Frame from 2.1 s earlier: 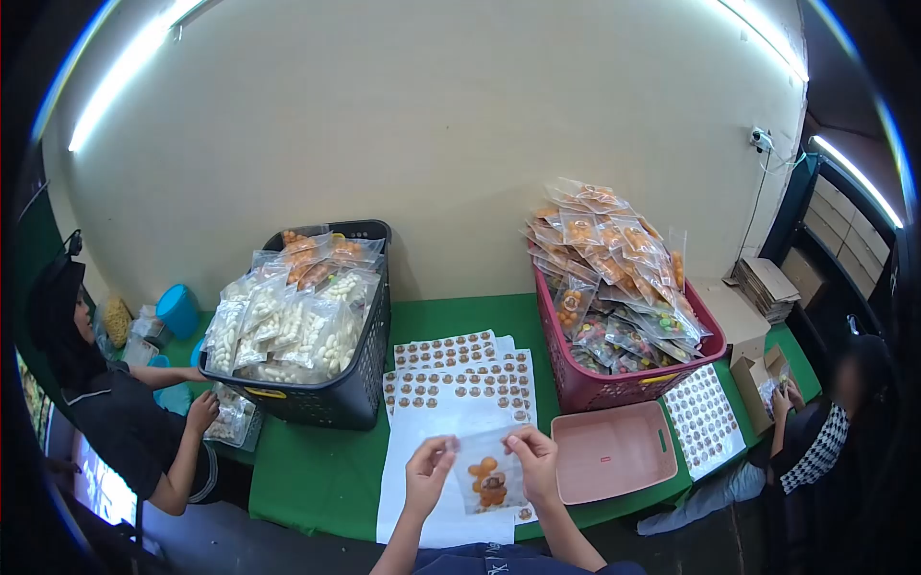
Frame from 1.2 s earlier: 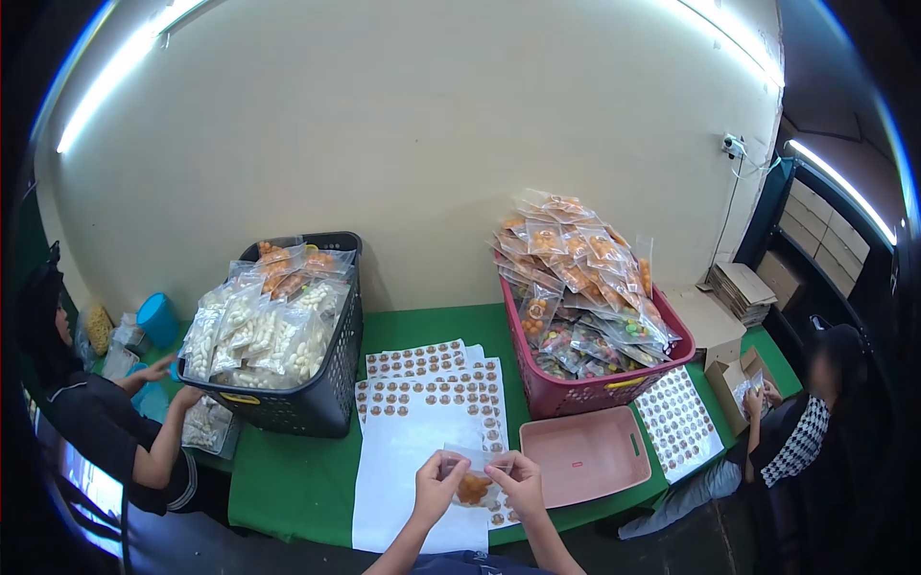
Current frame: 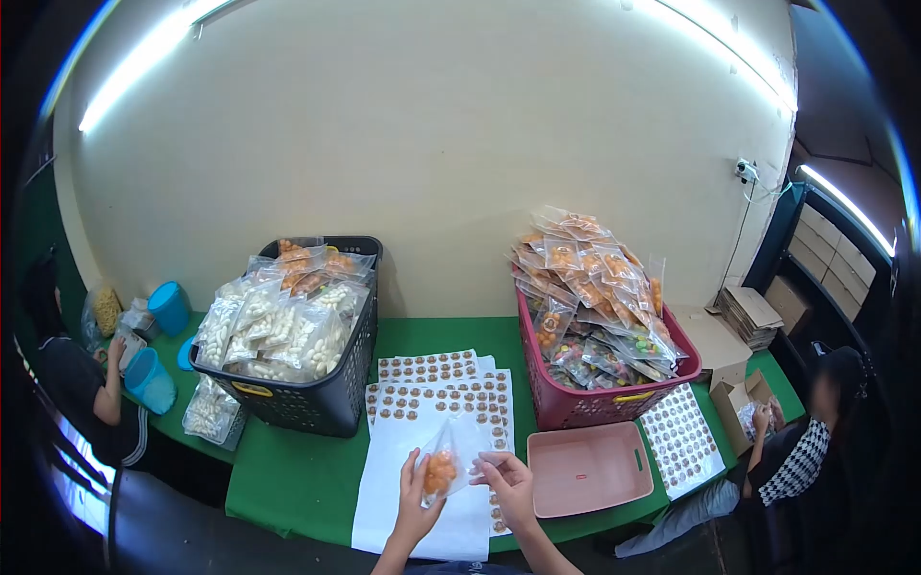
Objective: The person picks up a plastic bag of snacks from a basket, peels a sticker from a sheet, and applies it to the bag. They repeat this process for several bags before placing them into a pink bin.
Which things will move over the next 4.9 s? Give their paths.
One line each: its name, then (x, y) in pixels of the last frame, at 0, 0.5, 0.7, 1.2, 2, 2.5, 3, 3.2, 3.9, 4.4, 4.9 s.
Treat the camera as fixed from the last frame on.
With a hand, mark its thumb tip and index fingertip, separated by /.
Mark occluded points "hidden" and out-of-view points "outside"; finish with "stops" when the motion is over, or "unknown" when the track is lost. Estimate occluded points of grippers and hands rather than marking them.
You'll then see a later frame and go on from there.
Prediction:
clear bag of orange snacks: (443, 464) (426, 454) (420, 470) (411, 474) (588, 295) (548, 304) (545, 311) (546, 310) (559, 339) stops
left hand: (447, 493)/(426, 457) (422, 491)/(431, 494) (413, 498)/(421, 503) (401, 489)/(404, 496) (336, 447)/(350, 452) (358, 457)/(371, 460) (365, 459)/(378, 461) unknown
right hand: (483, 468)/(481, 457) (440, 493)/(443, 492) (434, 484)/(427, 485) (428, 492)/(423, 488) (588, 313)/(591, 306) (547, 315)/(557, 311) (540, 316)/(544, 312) (538, 313)/(543, 311) (406, 330)/(403, 308) (285, 302)/(290, 311) (283, 274)/(286, 274)

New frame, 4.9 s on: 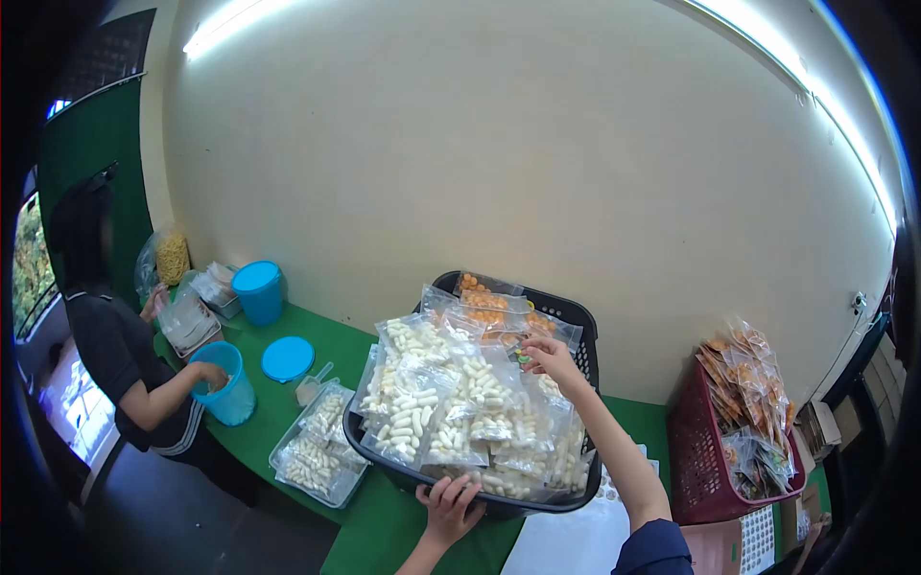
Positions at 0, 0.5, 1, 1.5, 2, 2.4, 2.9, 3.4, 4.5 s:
clear bag of orange snacks: (547, 326) (543, 325) (561, 320) (592, 518) (594, 570) outside outside outside outside
left hand: (483, 506)/(477, 489) (487, 503)/(481, 489) (485, 506)/(477, 488) (525, 550)/(511, 529) outside outside outside outside outside
right hand: (528, 350)/(523, 347) (521, 310)/(521, 306) (594, 313)/(614, 288) (627, 503)/(633, 496) (628, 558)/(620, 557) (594, 570)/(585, 572) (580, 504)/(582, 498) stops

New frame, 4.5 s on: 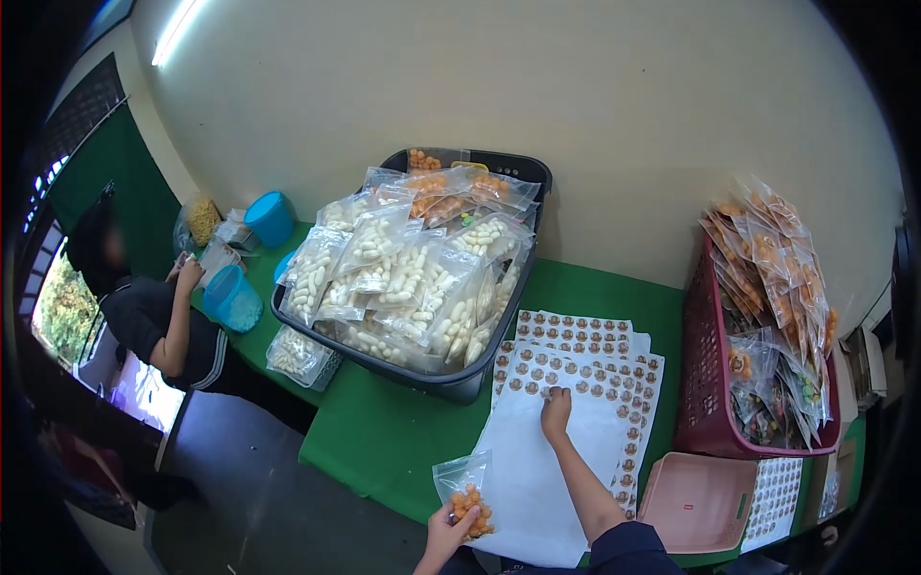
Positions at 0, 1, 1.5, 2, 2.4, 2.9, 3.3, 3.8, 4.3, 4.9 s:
clear bag of orange snacks: (466, 500) (441, 486) (502, 492) (534, 502) (511, 488) (431, 451) (400, 441) (371, 444) (396, 464) (483, 528)
small round sticker: (547, 392) (538, 404) (515, 511) (539, 521) (513, 507) (416, 463) (378, 445) (349, 449) (370, 478) (475, 550)
left hand: (475, 509)/(472, 504) (450, 498)/(449, 491) (489, 490)/(497, 475) (518, 501)/(531, 489) (504, 492)/(511, 474) (431, 463)/(438, 440) (392, 456)/(402, 434) (367, 447)/(380, 434) (392, 477)/(391, 462) (475, 538)/(478, 523)
right hand: (548, 401)/(552, 392) (545, 402)/(544, 400) (528, 499)/(533, 478) (550, 510)/(563, 493) (524, 499)/(544, 481) (437, 458)/(468, 436) (405, 439)/(412, 437) (376, 442)/(383, 438) (402, 466)/(405, 462) (483, 543)/(492, 534)

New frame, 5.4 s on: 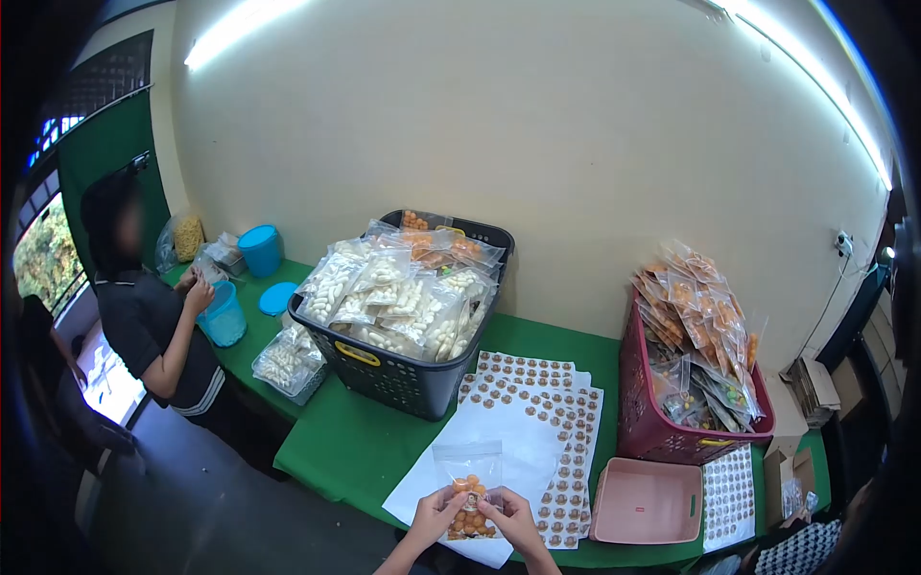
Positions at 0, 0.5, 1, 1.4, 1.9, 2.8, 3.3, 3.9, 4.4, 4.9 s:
clear bag of orange snacks: (471, 494) (481, 500) (501, 504) (525, 505) (562, 506) (494, 490) (453, 453) (425, 475) (409, 464) (394, 443)
small round sticker: (471, 500) (482, 509) (502, 511) (526, 512) (557, 512) (494, 498) (464, 489) (427, 476) (411, 466) (415, 464)
left hand: (464, 496)/(468, 488) (476, 521)/(472, 502) (507, 525)/(496, 504) (526, 525)/(522, 505) (549, 509)/(550, 504) (485, 477)/(490, 473) (444, 431)/(448, 430) (431, 439)/(431, 441) (421, 433)/(422, 431) (391, 403)/(390, 405)
right hand: (481, 503)/(480, 500) (486, 503)/(488, 506) (505, 507)/(508, 511) (538, 506)/(531, 506) (555, 520)/(556, 512) (498, 494)/(498, 491) (462, 434)/(461, 433) (446, 442)/(445, 438) (428, 433)/(428, 432) (468, 436)/(470, 433)

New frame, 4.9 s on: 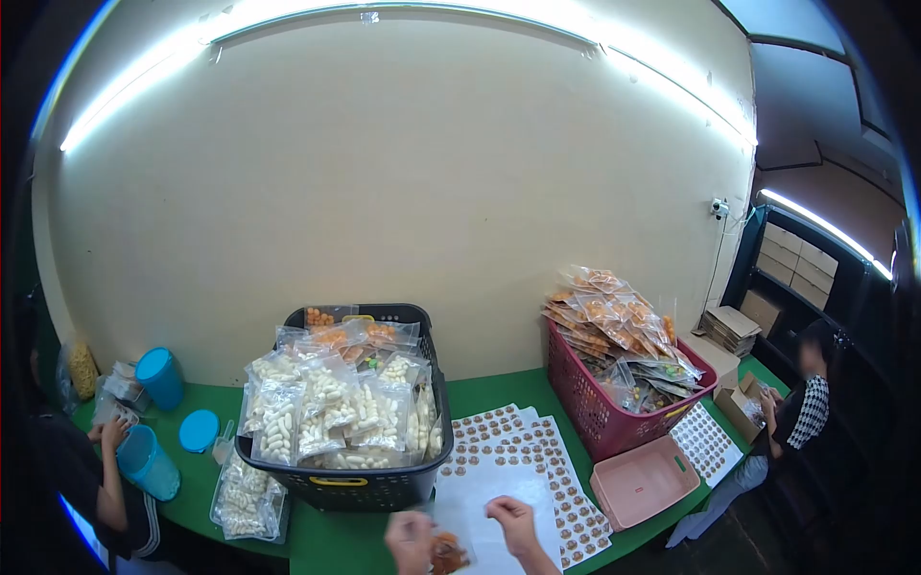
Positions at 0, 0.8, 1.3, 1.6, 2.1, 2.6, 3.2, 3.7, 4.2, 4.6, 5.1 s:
clear bag of orange snacks: (445, 549) (469, 546) (489, 511) (501, 534) (528, 530) (531, 529) (558, 512) (598, 492) (585, 462) (541, 468) (495, 494)
small round sticker: (471, 555) (470, 550) hidden hidden hidden hidden hidden hidden (563, 479) (514, 481) (481, 497)
left hand: (418, 517)/(417, 518) (450, 521)/(461, 519) (490, 528)/(486, 518) (492, 529)/(488, 523) (515, 525)/(511, 525) (500, 513)/(501, 517) (517, 506)/(517, 511) (542, 488)/(537, 486) (567, 499)/(548, 483) (516, 514)/(519, 506) (503, 521)/(516, 529)
right hand: (494, 508)/(494, 505) (489, 516)/(484, 516) (479, 529)/(486, 517) (499, 528)/(500, 524) (524, 523)/(524, 521) (532, 514)/(526, 515) (556, 494)/(547, 499) (580, 488)/(575, 486) (587, 480)/(580, 465) (549, 501)/(552, 512) (518, 496)/(524, 509)

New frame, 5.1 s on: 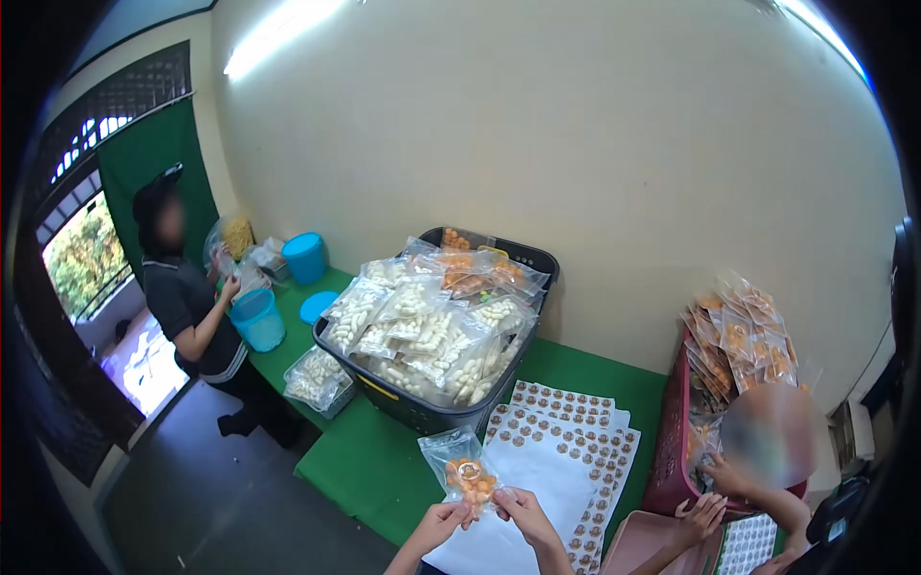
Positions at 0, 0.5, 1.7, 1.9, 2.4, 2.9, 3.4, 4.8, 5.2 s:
clear bag of orange snacks: (463, 474) (489, 460) (760, 365) (754, 348) (739, 337) (752, 346) stops
small round sticker: (468, 470) (501, 460) hidden hidden hidden hidden hidden hidden hidden
left hand: (466, 504)/(474, 520) (490, 503)/(489, 508) (509, 464)/(515, 464) (486, 468)/(488, 462) (508, 502)/(510, 497) (503, 533)/(496, 513) (469, 519)/(457, 497) (397, 408)/(382, 383) (396, 402)/(376, 378)
right hand: (499, 492)/(497, 508) (521, 483)/(516, 480) (763, 355)/(769, 360) (758, 344)/(755, 343) (740, 327)/(739, 331) (587, 493)/(594, 473) (562, 557)/(586, 548) (503, 291)/(514, 285) (506, 295)/(523, 281)

